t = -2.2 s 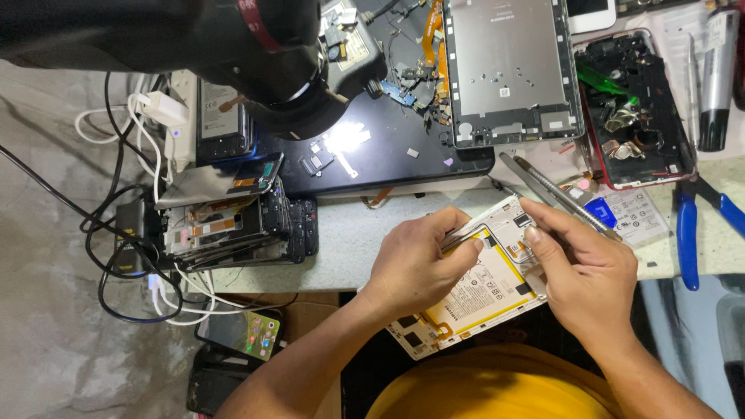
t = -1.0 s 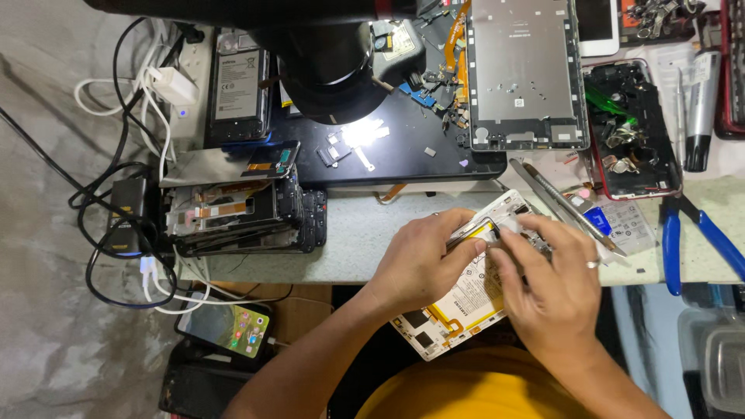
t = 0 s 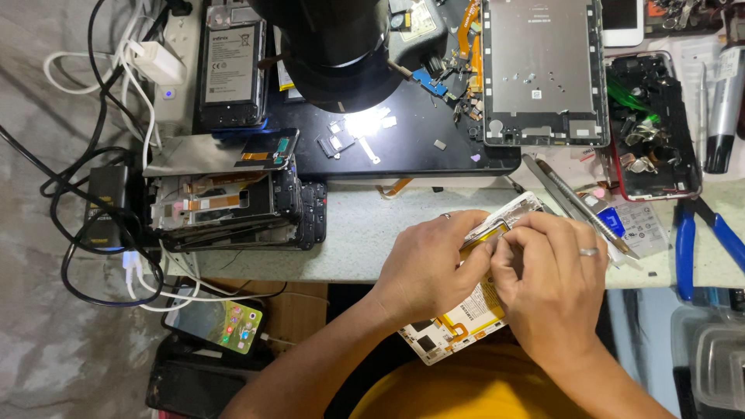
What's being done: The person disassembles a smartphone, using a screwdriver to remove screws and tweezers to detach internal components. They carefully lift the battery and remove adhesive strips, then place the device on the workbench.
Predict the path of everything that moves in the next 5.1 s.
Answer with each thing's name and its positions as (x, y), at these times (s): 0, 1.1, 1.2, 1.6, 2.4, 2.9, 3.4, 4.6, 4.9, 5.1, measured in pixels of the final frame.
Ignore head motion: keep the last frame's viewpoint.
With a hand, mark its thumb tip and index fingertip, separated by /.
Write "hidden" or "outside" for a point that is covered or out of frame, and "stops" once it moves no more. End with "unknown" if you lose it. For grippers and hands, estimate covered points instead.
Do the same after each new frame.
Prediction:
opened white tablet with yellow-edged battery: (477, 282) (479, 278) (481, 279) (483, 280) (485, 280) (480, 291) (471, 290) (487, 305) stops
left hand: (487, 248)/(485, 222) (488, 248)/(487, 223) (488, 249)/(487, 224) (490, 253)/(487, 226) (488, 252)/(492, 211) (479, 254)/(483, 194) (485, 228)/(486, 215) (475, 228)/(481, 213) (472, 221)/(478, 206) (470, 222)/(476, 207)
right hand: (500, 245)/(514, 237) (508, 242)/(513, 230) (508, 240)/(516, 234) (518, 239)/(527, 232) (534, 226)/(540, 220) (510, 214)/(511, 209) (507, 216)/(507, 214) (498, 237)/(500, 224) (485, 247)/(486, 235) (490, 241)/(487, 232)

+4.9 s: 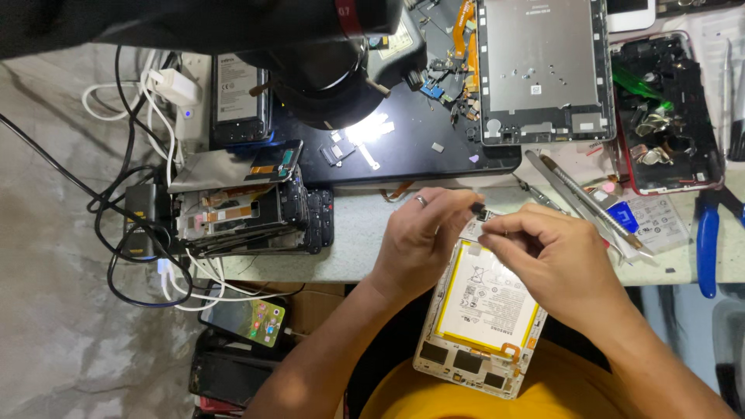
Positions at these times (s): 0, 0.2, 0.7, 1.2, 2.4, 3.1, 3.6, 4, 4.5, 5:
left hand: (472, 218)/(477, 202) (471, 218)/(476, 203) (475, 227)/(480, 217) (473, 250)/(465, 189) (465, 256)/(468, 199) (469, 257)/(468, 203) (467, 258)/(469, 200) (466, 261)/(467, 197) (470, 261)/(471, 198) (476, 251)/(461, 202)
right hand: (489, 242)/(491, 229) (494, 236)/(491, 227) (496, 237)/(490, 216) (638, 211)/(649, 198) (496, 275)/(500, 255) (495, 275)/(503, 258) (499, 291)/(480, 261) (497, 286)/(483, 258) (497, 282)/(484, 259) (576, 217)/(578, 207)

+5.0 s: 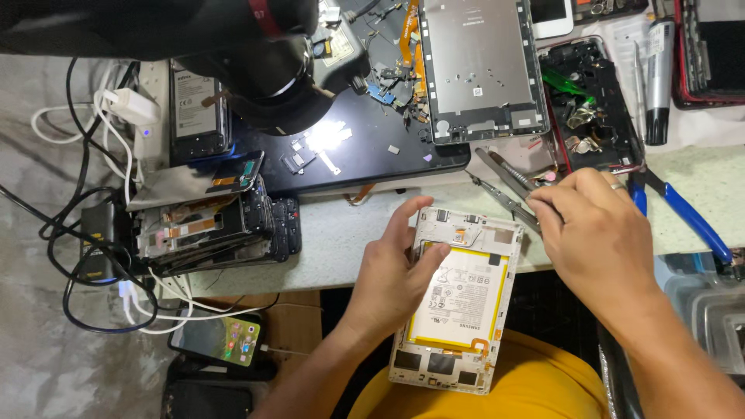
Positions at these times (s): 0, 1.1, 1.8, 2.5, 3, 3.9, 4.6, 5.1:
left hand: (444, 247)/(428, 200) (442, 253)/(430, 205) (455, 269)/(432, 211) (470, 264)/(450, 213) stops
right hand: (536, 206)/(537, 198) (526, 242)/(526, 229) (497, 275)/(491, 265) (496, 269)/(492, 264) (495, 268)/(493, 270) (497, 276)/(488, 271) (494, 271)/(485, 265) (488, 275)/(482, 264)

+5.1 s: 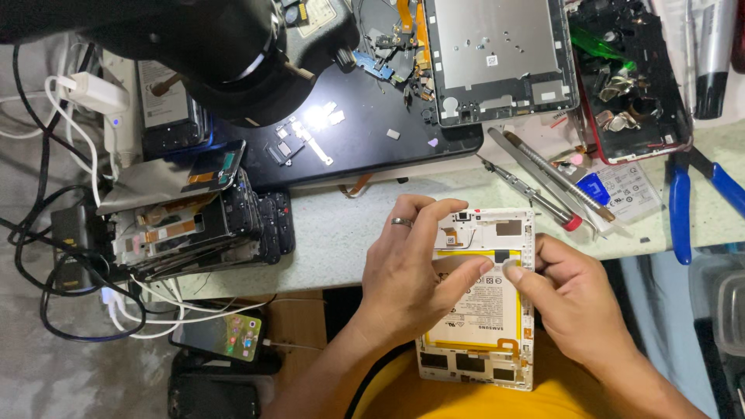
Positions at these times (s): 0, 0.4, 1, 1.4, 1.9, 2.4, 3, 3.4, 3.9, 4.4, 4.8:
opened white tablet with yellow-edged battery: (476, 299) (474, 291) (463, 320) (461, 324) (455, 323) (453, 322) (455, 313) (454, 308) (458, 320) stops
small black adhesive tape square: (502, 256) (502, 256) (493, 262) (487, 266) (480, 271) (476, 266) hidden hidden hidden hidden hidden
left hand: (485, 267)/(457, 208) (482, 262)/(458, 208) (492, 292)/(493, 271) (483, 289)/(477, 282) (477, 293)/(469, 274) (478, 286)/(473, 269) (467, 267)/(468, 252) (474, 252)/(472, 237) (473, 252)/(475, 237) (477, 255)/(476, 241) (467, 245)/(480, 227)
right hand: (502, 266)/(496, 253) (508, 278)/(498, 252) (497, 299)/(487, 256) (496, 307)/(484, 263) (492, 306)/(481, 260) (486, 303)/(476, 258) (491, 292)/(480, 254) (494, 292)/(506, 243) (499, 291)/(512, 241) (493, 249)/(491, 236) (496, 238)/(497, 234)

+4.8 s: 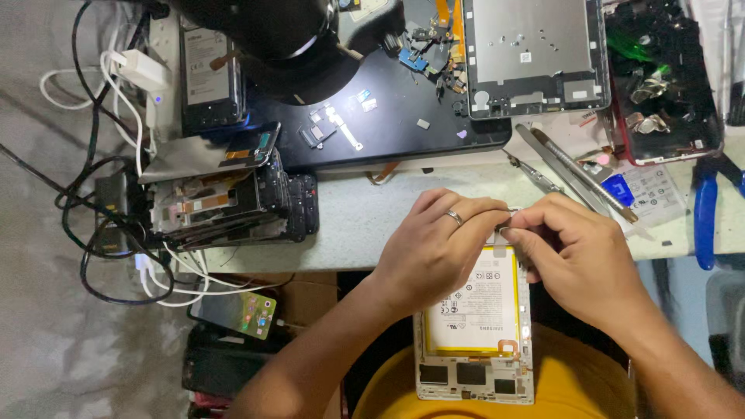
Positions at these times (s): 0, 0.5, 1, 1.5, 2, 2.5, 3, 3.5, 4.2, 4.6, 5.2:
opened white tablet with yellow-edged battery: (470, 305) (473, 306) (473, 305) (472, 305) (473, 306) (473, 300) (468, 302) (460, 285) (432, 274) (457, 278) (481, 258)
curved metal tweezers: (566, 175) (566, 175) (566, 175) (566, 175) (566, 175) (566, 175) (566, 175) (566, 175) (566, 175) (566, 175) (593, 170)
left hand: (485, 236)/(499, 218) (500, 244)/(497, 236) (494, 231)/(497, 224) (490, 221)/(496, 210) (492, 239)/(490, 231) (490, 224)/(496, 212) (466, 216)/(476, 199) (446, 247)/(445, 222) (378, 304)/(382, 281) (425, 263)/(410, 241) (456, 219)/(436, 221)
right hand: (512, 233)/(512, 230) (515, 229)/(513, 229) (512, 242)/(507, 234) (504, 235)/(503, 234) (516, 223)/(511, 224) (513, 221)/(512, 210) (608, 196)/(597, 179) (564, 265)/(581, 244) (562, 283)/(553, 276) (601, 199)/(601, 188) (596, 183)/(613, 175)

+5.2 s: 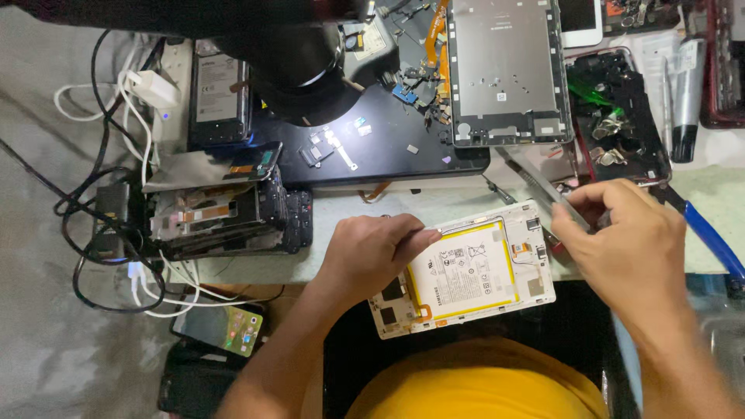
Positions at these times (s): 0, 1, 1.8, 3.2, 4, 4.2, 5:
opened white tablet with yellow-edged battery: (459, 270) (455, 263) (451, 261) (453, 274) (453, 267) (458, 269) (438, 302)
curved metal tweezers: (554, 194) (621, 256) (607, 237) (591, 305) (584, 294) (580, 295) (523, 224)
left hand: (436, 234)/(418, 236) (411, 212)/(415, 215) (429, 239)/(416, 224) (431, 240)/(423, 234) (429, 233)/(422, 227) (431, 233)/(422, 228) (401, 311)/(403, 307)
right hand: (557, 206)/(571, 199) (648, 248)/(642, 254) (590, 221)/(607, 208) (592, 300)/(593, 296) (588, 290)/(588, 286) (585, 289)/(580, 286) (515, 227)/(514, 223)

